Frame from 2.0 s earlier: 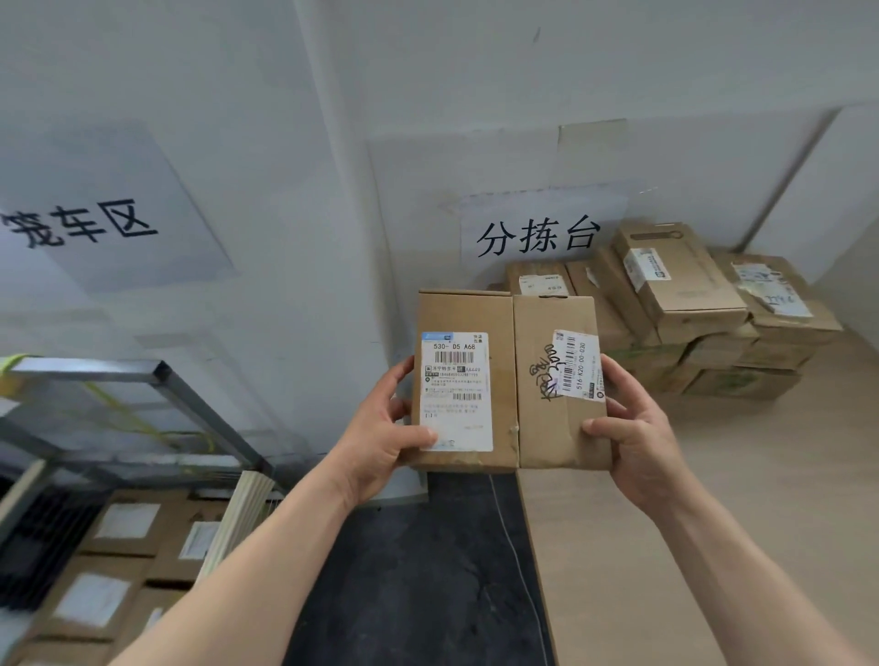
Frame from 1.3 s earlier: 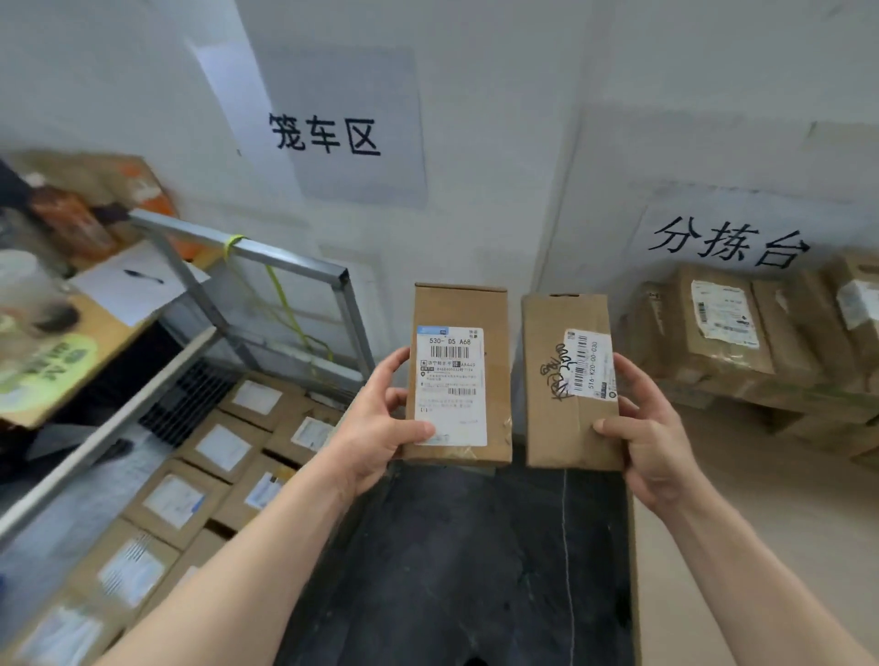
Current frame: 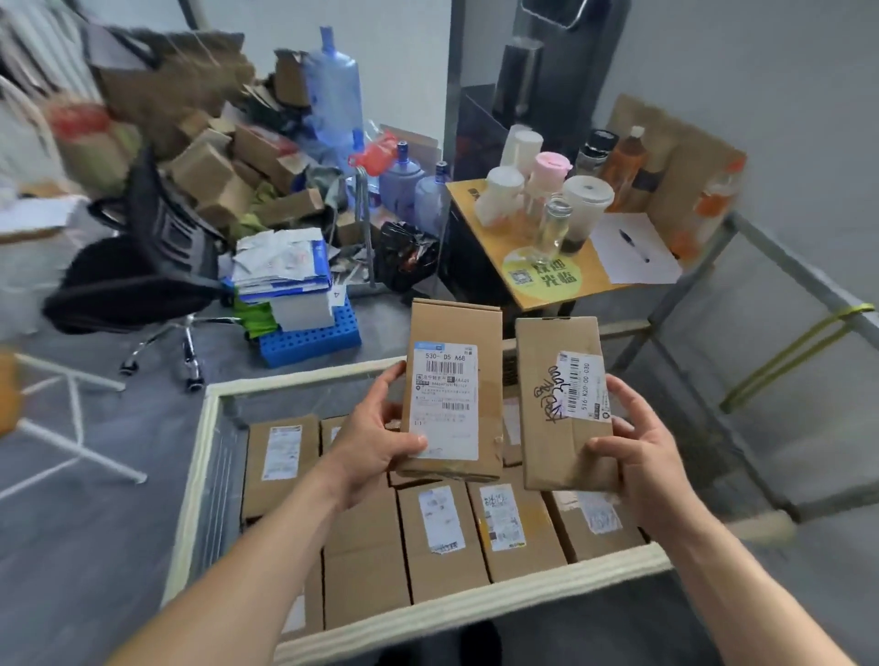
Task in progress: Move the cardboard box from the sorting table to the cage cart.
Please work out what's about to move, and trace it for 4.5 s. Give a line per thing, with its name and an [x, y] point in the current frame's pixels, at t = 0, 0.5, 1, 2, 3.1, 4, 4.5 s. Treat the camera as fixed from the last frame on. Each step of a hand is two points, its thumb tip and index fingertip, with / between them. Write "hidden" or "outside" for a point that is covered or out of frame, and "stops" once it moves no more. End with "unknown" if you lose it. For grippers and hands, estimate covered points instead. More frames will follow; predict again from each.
cardboard box with blue-cornered label: [453, 389] [384, 423] [326, 474] [288, 469] [273, 446] stops
narrow cardboard box with black scribble: [566, 402] [485, 392] [394, 442] [332, 450] [340, 444] stops
left hand: [424, 444]/[410, 365] [369, 483]/[339, 414] [298, 520]/[272, 465] [260, 494]/[245, 463] [287, 404]/[270, 375] [507, 418]/[464, 360] [811, 485]/[710, 417]
right hand: [591, 448]/[599, 380] [512, 415]/[504, 364] [416, 460]/[410, 416] [349, 457]/[353, 430] [341, 403]/[362, 372] [544, 419]/[572, 357] [852, 489]/outside

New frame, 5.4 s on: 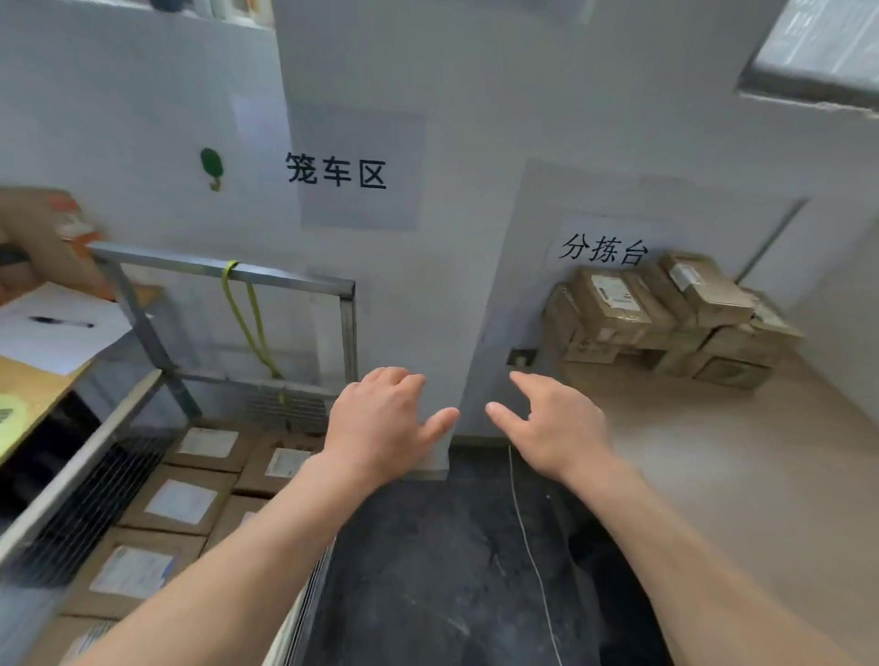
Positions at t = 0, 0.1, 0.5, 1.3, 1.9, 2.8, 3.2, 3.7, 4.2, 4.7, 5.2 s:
flat printed cardboard box with small sticker: [703, 287] [703, 287] [703, 287] [703, 287] [703, 287] [699, 286] [700, 290] [699, 284] [698, 284] [672, 277] [670, 269]
wide cardboard box with straight 7786 label: [666, 295] [666, 295] [666, 295] [666, 295] [666, 295] [666, 295] [666, 295] [682, 301] [684, 297] [695, 297] [701, 296]
left hand: [454, 405]/[422, 377] [485, 398]/[452, 370] [601, 348]/[563, 330] [672, 307]/[642, 301] [691, 279]/[667, 285] [678, 271]/[676, 283] [684, 280]/[675, 280] [680, 281]/[674, 276] [679, 283]/[669, 270] [650, 279]/[648, 267] [645, 273]/[648, 258]
right hand: [491, 396]/[513, 364] [519, 392]/[539, 363] [625, 355]/[639, 334] [704, 321]/[722, 315] [736, 287]/[763, 294] [725, 291]/[722, 310] [730, 302]/[713, 314] [721, 301]/[710, 313] [724, 301]/[715, 301] [709, 311]/[719, 294] [713, 311]/[730, 298]

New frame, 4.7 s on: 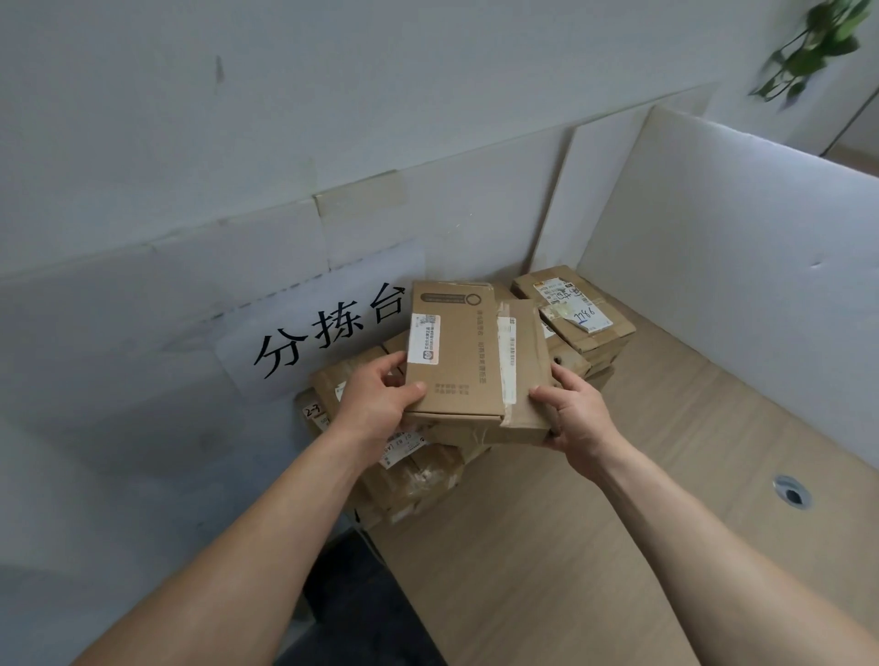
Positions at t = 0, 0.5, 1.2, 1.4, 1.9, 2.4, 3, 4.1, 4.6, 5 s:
flat printed cardboard box with small sticker: [455, 350] [444, 343] [415, 362] [419, 396] [392, 563] outside hidden hidden hidden hidden
wide cardboard box with straight 7786 label: [500, 371] [507, 366] [537, 369] [550, 389] [556, 460] [428, 619] hidden hidden hidden hidden
left hand: [424, 386]/[413, 349] [410, 384]/[404, 340] [375, 418]/[364, 362] [373, 465]/[364, 400] outside/[304, 574] outside unknown
right hand: [530, 394]/[532, 362] [536, 396]/[547, 354] [584, 412]/[603, 347] [601, 432]/[617, 365] [621, 514]/[632, 422] outside/[524, 579] unknown

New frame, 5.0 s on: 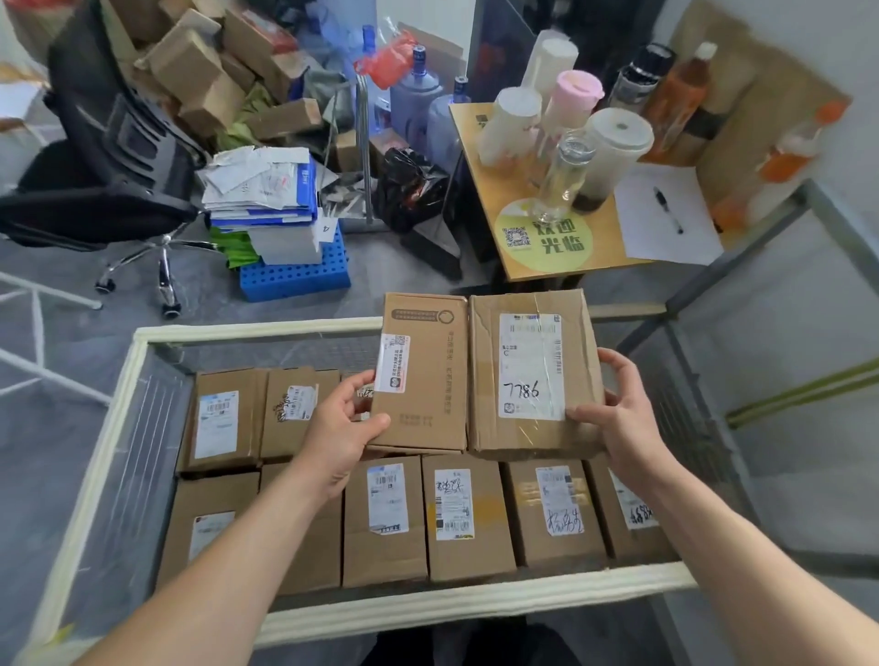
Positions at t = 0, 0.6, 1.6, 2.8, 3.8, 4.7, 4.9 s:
flat printed cardboard box with small sticker: [420, 372] [437, 406] [384, 410] [341, 402] stops
wide cardboard box with straight 7786 label: [534, 372] [525, 397] [448, 397] [403, 400] stops
left hand: [386, 424]/[380, 376] [416, 445]/[403, 409] [370, 443]/[358, 416] [329, 432]/[323, 422] [435, 378]/[414, 333] outside outside
right hand: [564, 408]/[591, 354] [551, 420]/[564, 380] [471, 411]/[476, 375] [427, 420]/[428, 395] [487, 377]/[513, 333] outside outside

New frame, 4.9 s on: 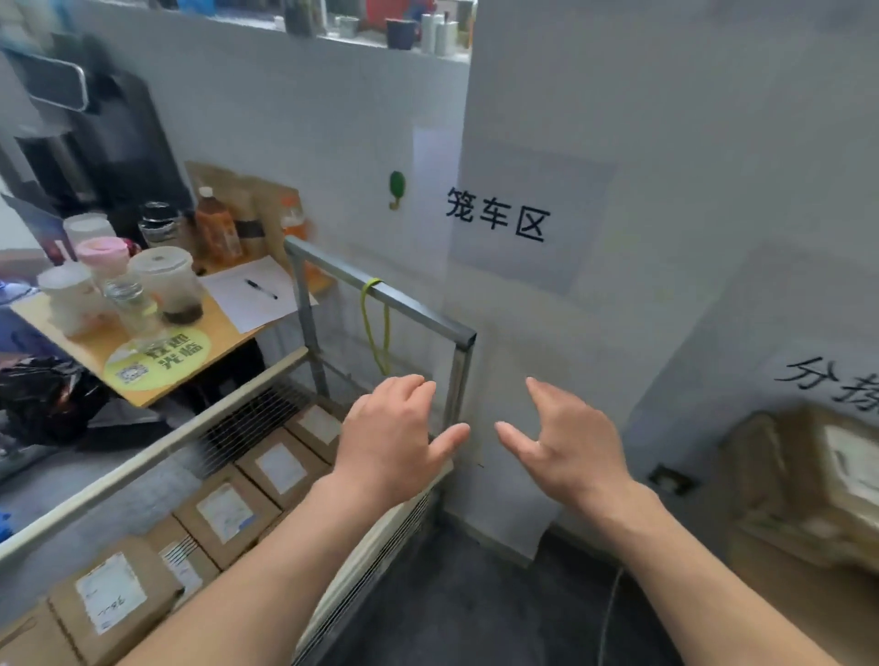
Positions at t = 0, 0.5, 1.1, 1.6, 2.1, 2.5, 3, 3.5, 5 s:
narrow taped cardboard box with barcode label: [845, 474] [845, 474] [845, 474] [845, 474] [845, 474] [845, 474] [848, 477] [847, 476] [817, 485]
left hand: [467, 425]/[428, 402] [623, 447]/[582, 406] [750, 496]/[724, 440] outside/[840, 456] outside/[865, 472] [875, 485]/[843, 472] [846, 474]/[821, 450] [846, 479]/[822, 445] [810, 480]/[785, 454]
right hand: [497, 421]/[529, 381] [662, 455]/[706, 434] [819, 544]/outside outside outside outside outside outside outside

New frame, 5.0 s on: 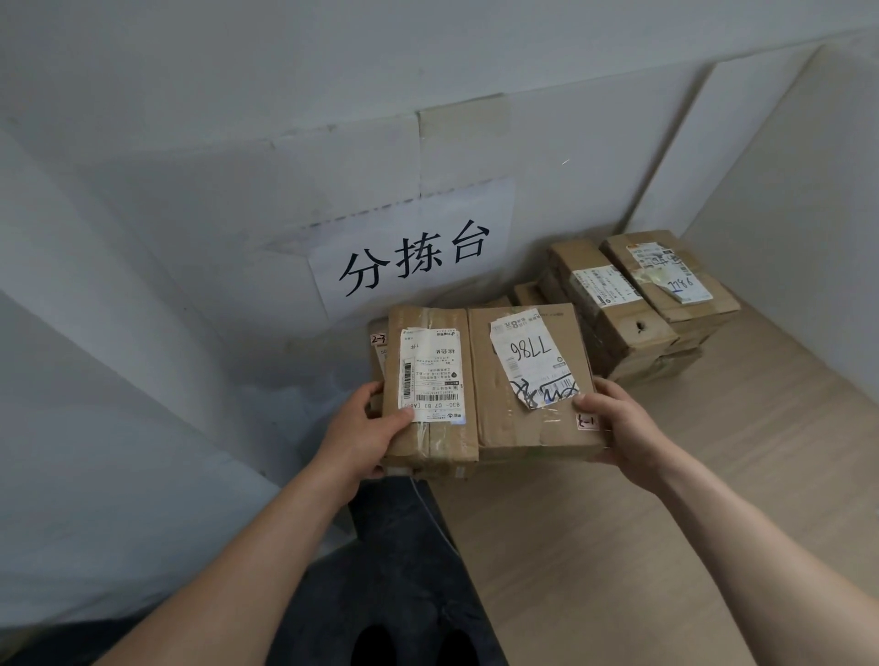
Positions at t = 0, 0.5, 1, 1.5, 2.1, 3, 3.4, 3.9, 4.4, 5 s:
narrow taped cardboard box with barcode label: [431, 386] [428, 392] [417, 402] [388, 450] [179, 662] outside hidden hidden hidden outside
wide cardboard box with crooked 7786 label: [534, 378] [534, 386] [534, 387] [553, 416] [455, 548] outside outside outside outside outside
left hand: [414, 408]/[391, 381] [414, 419]/[390, 372] [417, 454]/[375, 374] [372, 541]/[320, 426] outside/[46, 642] outside unknown
right hand: [572, 404]/[572, 382] [565, 395]/[571, 379] [581, 401]/[579, 360] [614, 453]/[604, 387] outside/[517, 524] outside/[273, 644] outside outside unknown

